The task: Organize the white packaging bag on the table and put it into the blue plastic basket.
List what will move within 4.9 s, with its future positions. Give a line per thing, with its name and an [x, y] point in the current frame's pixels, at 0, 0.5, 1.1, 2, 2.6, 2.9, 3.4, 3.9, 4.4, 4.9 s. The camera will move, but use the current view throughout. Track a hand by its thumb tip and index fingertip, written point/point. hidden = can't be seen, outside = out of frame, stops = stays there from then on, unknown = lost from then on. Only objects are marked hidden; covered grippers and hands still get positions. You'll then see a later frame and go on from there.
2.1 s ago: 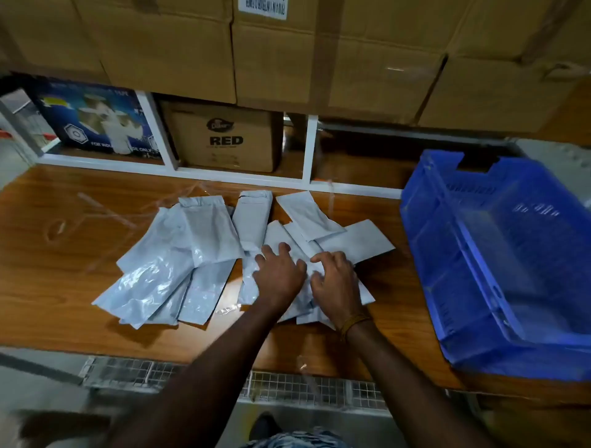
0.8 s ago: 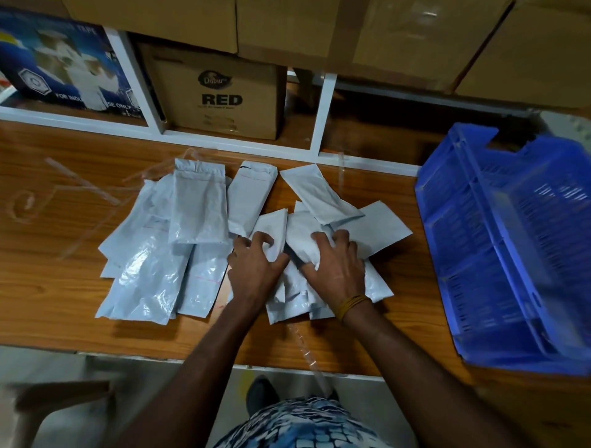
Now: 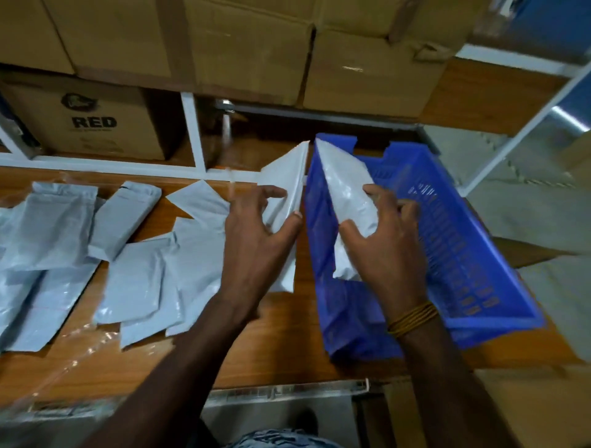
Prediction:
white packaging bag: [282, 211] [365, 236] [350, 267] [361, 273] stops
white packaging bag: [351, 205] [409, 240] [392, 265] stops
white packaging bag: [205, 254] [205, 254] [205, 254] [233, 242] [207, 241] [167, 249] [174, 260] [176, 262] [249, 203] [397, 194]
white packaging bag: [199, 300] [199, 300] [199, 300] [199, 300] [193, 294] [189, 284] [210, 276] [219, 265] [310, 203] [423, 205]
left hand: [297, 212]/[283, 190] [397, 231]/[374, 217] [372, 256]/[355, 249] [226, 250]/[225, 229] [204, 255]/[206, 226] [170, 261]/[159, 241] [187, 289]/[179, 262] [180, 283]/[173, 264] [259, 209]/[245, 185] [401, 203]/[389, 182]
right hand: [345, 221]/[367, 185] [403, 237]/[417, 228] [382, 254]/[388, 243] [245, 257]/[243, 243] [211, 279]/[225, 256] [187, 285]/[195, 260] [195, 290]/[211, 257] [224, 278]/[231, 259] [309, 217]/[316, 196] [414, 217]/[422, 204]

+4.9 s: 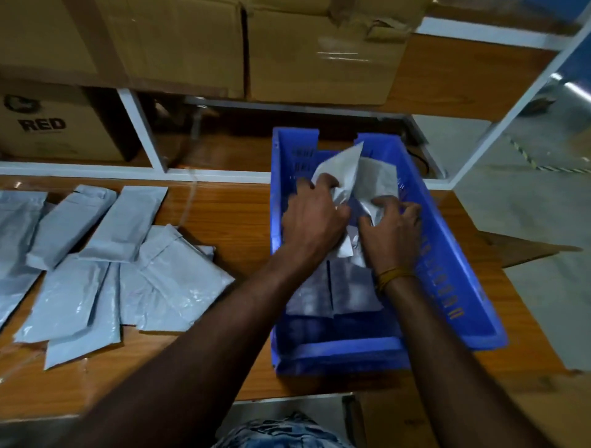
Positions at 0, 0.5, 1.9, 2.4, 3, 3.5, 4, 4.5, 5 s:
white packaging bag: [337, 194] [315, 250] [351, 258] [351, 258] [351, 258] [351, 258] [351, 258] hidden hidden
white packaging bag: [374, 205] [351, 259] [302, 302] [302, 302] [302, 302] [302, 302] hidden hidden hidden
white packaging bag: [65, 298] [65, 298] [65, 298] [57, 298] [60, 285] [100, 251] [308, 210] [321, 257] [312, 267]
white packaging bag: [183, 272] [183, 272] [183, 272] [165, 270] [140, 272] [176, 263] [381, 218] [355, 254] [356, 276]
left hand: [344, 204]/[333, 180] [334, 264]/[319, 245] [78, 280]/[82, 269] [99, 288]/[84, 276] [78, 286]/[67, 275] [123, 252]/[115, 221] [328, 205]/[315, 179] [333, 249]/[317, 232] [329, 224]/[327, 218]
right hand: [366, 218]/[377, 203] [330, 258]/[343, 243] [155, 277]/[156, 262] [151, 284]/[165, 253] [145, 280]/[157, 258] [185, 256]/[199, 226] [381, 213]/[394, 196] [349, 250]/[363, 237] [344, 218]/[348, 212]

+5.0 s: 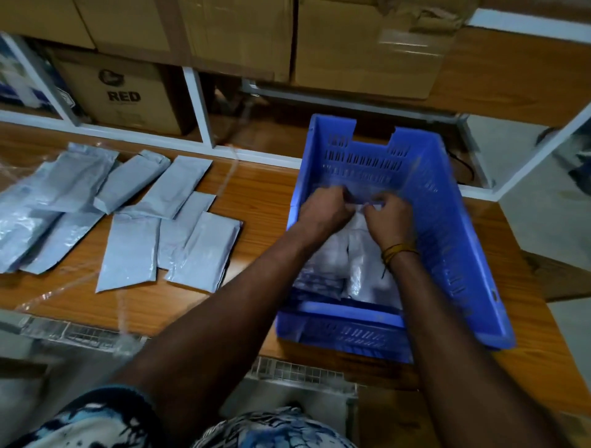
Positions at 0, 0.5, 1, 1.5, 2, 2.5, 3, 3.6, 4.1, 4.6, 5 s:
white packaging bag: [129, 251] [129, 251] [120, 244] [123, 237] [114, 220] [150, 189] [314, 173] [337, 241] [329, 247] stops
white packaging bag: [205, 251] [205, 251] [205, 246] [210, 243] [197, 225] [228, 198] [386, 193] [370, 246] [372, 259] stops
left hand: [348, 205]/[347, 201] [182, 205]/[191, 198] [150, 247]/[142, 235] [142, 244]/[137, 228] [125, 218]/[121, 208] [165, 203]/[163, 177] [318, 188]/[315, 161] [356, 228]/[337, 221] [351, 219]/[349, 215] [211, 192]/[218, 185] [149, 196]/[156, 190]
right hand: [364, 203]/[370, 199] [217, 190]/[217, 179] [182, 245]/[211, 228] [190, 251]/[210, 229] [180, 232]/[199, 206] [212, 208]/[238, 172] [371, 203]/[403, 172] [363, 241]/[380, 226] [369, 213]/[379, 205] [240, 184]/[241, 171] [172, 212]/[173, 201]

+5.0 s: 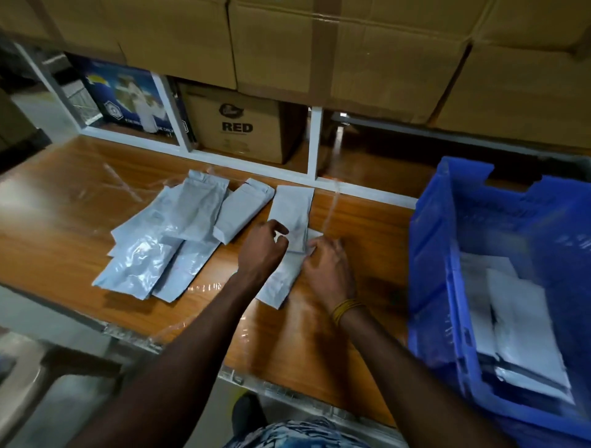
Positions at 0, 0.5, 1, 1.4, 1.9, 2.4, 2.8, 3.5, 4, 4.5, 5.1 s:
white packaging bag: [291, 214] [288, 219] [276, 243] [272, 241] [267, 219] [358, 215] [545, 244] [478, 288] [489, 301] [495, 318] [495, 318]
white packaging bag: [286, 274] [273, 271] [310, 270] [309, 270] [309, 247] [471, 232] outside [514, 311] [543, 323] [550, 311] [557, 320]
left hand: [282, 237]/[286, 231] [261, 246]/[288, 232] [262, 244]/[264, 234] [280, 261]/[279, 242] [274, 231]/[271, 214] [368, 244]/[362, 211] [549, 267]/[542, 228] [490, 296]/[465, 272] [511, 306]/[500, 291] [495, 301]/[481, 294] [522, 298]/[530, 289]
right hand: [306, 257]/[306, 244] [272, 278]/[275, 260] [294, 267]/[306, 255] [280, 266]/[300, 251] [305, 246]/[315, 238] [466, 237]/[488, 223] outside [516, 304]/[527, 293] [528, 317]/[522, 298] [532, 362]/[506, 335] [533, 333]/[535, 337]

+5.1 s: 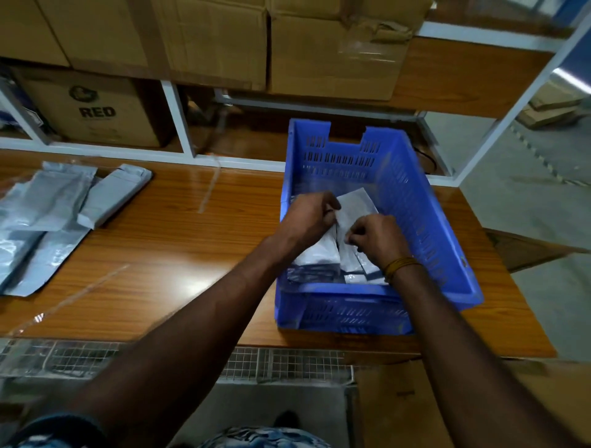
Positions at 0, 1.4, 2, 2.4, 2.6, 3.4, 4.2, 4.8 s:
white packaging bag: [55, 197] [55, 197] [56, 186] [58, 192] [57, 195] [53, 195] outside [55, 207]
white packaging bag: [114, 195] [114, 195] [115, 187] [115, 191] [116, 191] [122, 194] [69, 213] [183, 219]
left hand: [328, 212]/[336, 205] [67, 247]/[72, 232] [74, 197]/[69, 181] [79, 210]/[61, 193] [70, 211]/[56, 199] [65, 219]/[60, 203] outside [86, 251]/[76, 222]
right hand: [349, 239]/[350, 242] [101, 223]/[116, 208] [95, 215]/[99, 203] [85, 208]/[112, 196] [81, 210]/[111, 193] [96, 211]/[114, 195] [26, 241]/[58, 210] [128, 256]/[166, 217]

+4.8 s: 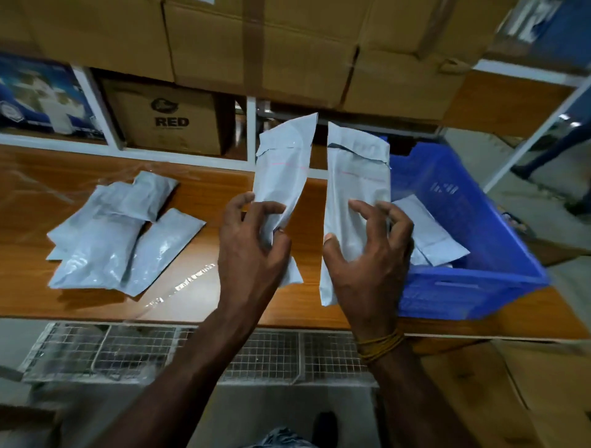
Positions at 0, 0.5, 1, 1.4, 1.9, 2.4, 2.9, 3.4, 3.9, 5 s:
white packaging bag: [280, 194] [455, 168] [403, 220] [394, 226] [434, 224] hidden hidden hidden hidden hidden
white packaging bag: [356, 208] [493, 189] [426, 229] stops
glossy white packaging bag: [97, 252] [97, 252] [97, 252] [97, 252] [97, 252] [97, 252] [97, 252] [95, 250] [99, 247] [161, 231]
white packaging bag: [148, 195] [148, 195] [148, 195] [148, 195] [148, 195] [148, 195] [148, 195] [149, 193] [161, 198] [244, 200]
left hand: [284, 231]/[278, 208] [438, 191]/[435, 174] [402, 220]/[388, 213] [402, 231]/[389, 226] [352, 210]/[354, 202] [172, 257]/[176, 245] [110, 246]/[111, 234] [123, 234]/[111, 223] [126, 240]/[113, 221] [163, 234]/[144, 203]
right hand: [330, 233]/[355, 204] [475, 205]/[489, 185] [414, 222]/[426, 212] [414, 225]/[421, 215] [382, 201]/[381, 189] [198, 240]/[195, 225] [131, 236]/[133, 223] [126, 201]/[137, 191] [136, 206]/[147, 187] [215, 230]/[236, 189]

